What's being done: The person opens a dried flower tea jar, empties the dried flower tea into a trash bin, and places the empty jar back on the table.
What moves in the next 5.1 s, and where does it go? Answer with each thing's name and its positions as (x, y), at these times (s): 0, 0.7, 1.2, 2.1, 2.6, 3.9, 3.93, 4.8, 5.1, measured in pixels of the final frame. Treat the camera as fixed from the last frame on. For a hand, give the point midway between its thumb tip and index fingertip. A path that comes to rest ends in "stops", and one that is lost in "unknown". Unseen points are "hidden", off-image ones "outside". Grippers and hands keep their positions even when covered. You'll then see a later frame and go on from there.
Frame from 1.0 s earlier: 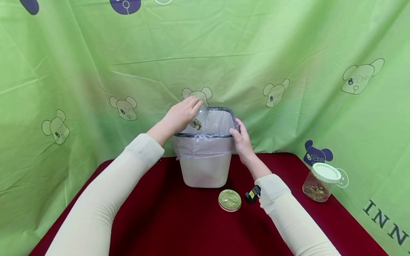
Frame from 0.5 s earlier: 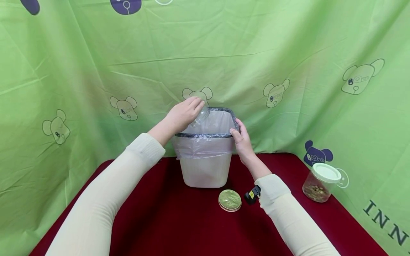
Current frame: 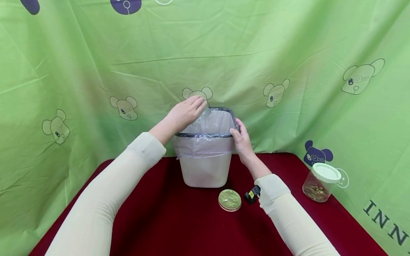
small clear plastic jar: (200, 112) (201, 108) (201, 107) (198, 103) (197, 104) (195, 107) (195, 107) (189, 104) (185, 103)
left hand: (204, 103) (208, 103) (209, 107) (208, 109) (208, 111) (204, 108) (204, 108) (185, 95) (182, 101)

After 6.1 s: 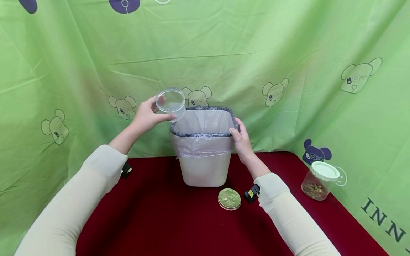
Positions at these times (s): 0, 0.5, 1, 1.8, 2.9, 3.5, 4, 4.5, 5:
small clear plastic jar: (171, 104) (171, 112) (175, 125) (180, 141) (191, 165) (196, 175) (201, 186) (203, 193) (204, 196)
left hand: (173, 106) (173, 114) (177, 127) (181, 144) (193, 167) (200, 178) (203, 188) (206, 196) (206, 198)

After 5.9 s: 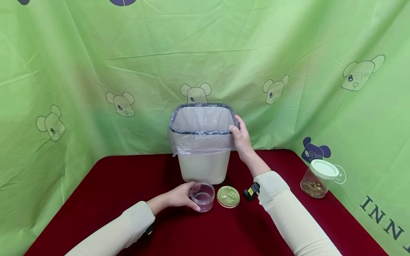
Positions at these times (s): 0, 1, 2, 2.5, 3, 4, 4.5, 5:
right hand: (238, 120) (238, 120) (239, 120) (249, 120) (266, 124) (329, 150) (334, 167) (327, 175)

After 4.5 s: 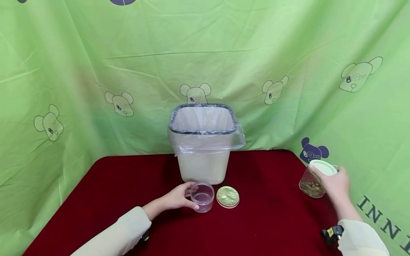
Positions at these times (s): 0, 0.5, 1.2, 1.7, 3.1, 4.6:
tall clear jar of dried flower tea: (315, 181) (315, 182) (313, 183) (299, 186) (248, 205) (215, 218)
pale green screw lid: (323, 169) (323, 170) (320, 171) (305, 173) (251, 191) (216, 205)
right hand: (333, 167) (325, 175) (321, 179) (305, 181) (253, 200) (218, 213)

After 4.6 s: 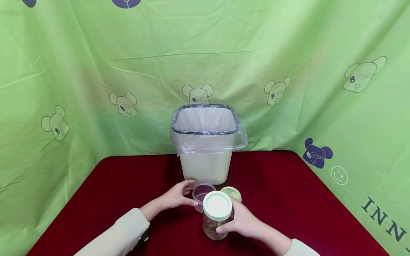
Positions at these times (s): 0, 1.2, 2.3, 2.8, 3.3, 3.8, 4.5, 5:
left hand: (200, 193) (218, 204) (221, 208) (222, 208) (223, 208) (222, 208) (219, 207) (222, 208)

